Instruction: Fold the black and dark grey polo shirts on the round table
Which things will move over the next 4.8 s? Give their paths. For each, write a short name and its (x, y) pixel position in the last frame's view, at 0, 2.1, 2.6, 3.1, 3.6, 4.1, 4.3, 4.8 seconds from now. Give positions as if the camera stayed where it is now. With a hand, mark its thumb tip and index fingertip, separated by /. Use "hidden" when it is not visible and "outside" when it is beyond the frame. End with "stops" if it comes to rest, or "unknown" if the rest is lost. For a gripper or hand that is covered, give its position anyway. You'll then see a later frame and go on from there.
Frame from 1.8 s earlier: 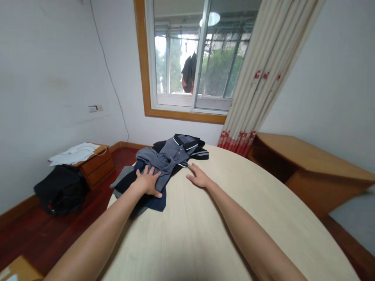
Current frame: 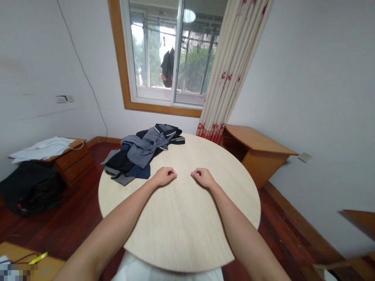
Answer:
dark grey polo shirt: (145, 146) (175, 163) (185, 191) (184, 190) (195, 199) stops
left hand: (177, 175)/(175, 178) (169, 154)/(172, 151) (170, 164)/(168, 165) (178, 172)/(178, 173) (167, 161)/(165, 162) (165, 166)/(161, 165) (166, 169)/(166, 164) (169, 174)/(169, 171)
right hand: (192, 173)/(193, 177) (191, 161)/(189, 162) (205, 172)/(206, 170) (200, 186)/(200, 182) (218, 178)/(220, 178) unknown

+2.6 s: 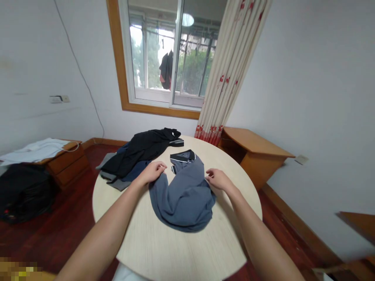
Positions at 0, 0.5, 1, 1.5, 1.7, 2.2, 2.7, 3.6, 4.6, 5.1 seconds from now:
dark grey polo shirt: (184, 195) (184, 194) (195, 204) (191, 203) (191, 204) (194, 204) (194, 198) (188, 180) (190, 176) (192, 211)
left hand: (168, 168)/(167, 168) (177, 175)/(177, 176) (166, 164)/(163, 165) (164, 169)/(159, 168) (165, 172)/(164, 167) (168, 177)/(167, 174) (149, 148)/(148, 149) (177, 203)/(172, 200) (155, 202)/(153, 203) (171, 206)/(170, 210)
right hand: (204, 176)/(205, 173) (199, 190)/(200, 186) (219, 182)/(220, 181) unknown

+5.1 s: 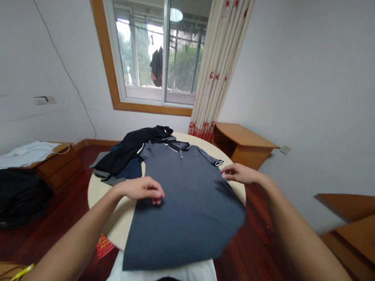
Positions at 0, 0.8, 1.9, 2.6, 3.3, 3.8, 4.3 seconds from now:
dark grey polo shirt: (182, 199) (184, 188) (185, 180) (185, 180) (185, 183) (183, 184) hidden
left hand: (161, 195)/(162, 200) (148, 155)/(144, 157) (169, 153)/(167, 149) (175, 159)/(174, 154) (170, 155)/(167, 151) (154, 145)/(151, 144) unknown
right hand: (223, 179)/(219, 176) (213, 157)/(215, 159) (195, 154)/(197, 151) (202, 154)/(206, 151) (199, 152)/(202, 150) (195, 153)/(197, 151) (184, 161)/(185, 158)

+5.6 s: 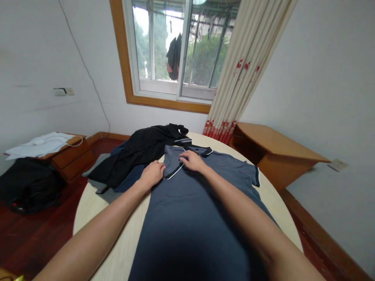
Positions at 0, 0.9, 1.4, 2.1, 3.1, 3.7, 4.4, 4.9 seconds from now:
left hand: (165, 167)/(165, 168) (163, 171)/(167, 164) (166, 171)/(166, 164) (169, 173)/(169, 165) (168, 173)/(168, 165) (169, 173)/(168, 165) (174, 168)/(170, 163) (177, 155)/(173, 149)
right hand: (181, 159)/(180, 156) (166, 153)/(163, 147) (164, 155)/(166, 149) (187, 155)/(186, 152) unknown

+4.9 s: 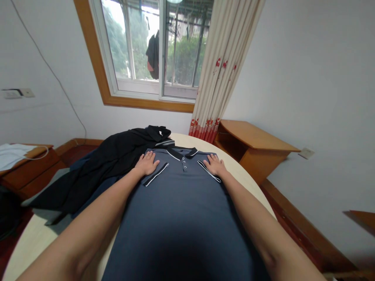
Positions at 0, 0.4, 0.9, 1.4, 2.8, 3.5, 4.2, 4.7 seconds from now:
dark grey polo shirt: (184, 209) (184, 209) (184, 209) (184, 209) (186, 222) (196, 220) (194, 213) (195, 211)
left hand: (158, 160)/(154, 154) (163, 168)/(158, 160) (164, 173)/(160, 164) (164, 170)/(162, 161) (120, 280)/(126, 245) (175, 207)/(175, 210) (156, 157)/(158, 155) (169, 158)/(169, 151)
right hand: (204, 160)/(208, 156) (202, 164)/(206, 159) (201, 166)/(206, 161) (200, 164)/(205, 159) (176, 208)/(179, 196) (173, 204)/(177, 201) (174, 213)/(172, 199) (180, 215)/(178, 208)

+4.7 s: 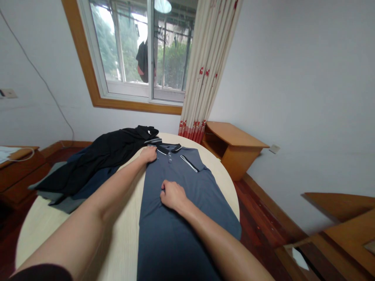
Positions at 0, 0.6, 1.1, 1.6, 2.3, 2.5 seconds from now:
left hand: (156, 153)/(157, 148) (157, 153)/(156, 149) (156, 168)/(155, 161) (162, 194)/(162, 180) (156, 197)/(160, 182) (159, 200)/(162, 183)
right hand: (163, 193)/(162, 189) (140, 218)/(143, 198) (124, 260)/(135, 219) (165, 181)/(165, 174) (158, 155)/(161, 151) (159, 152)/(162, 148)

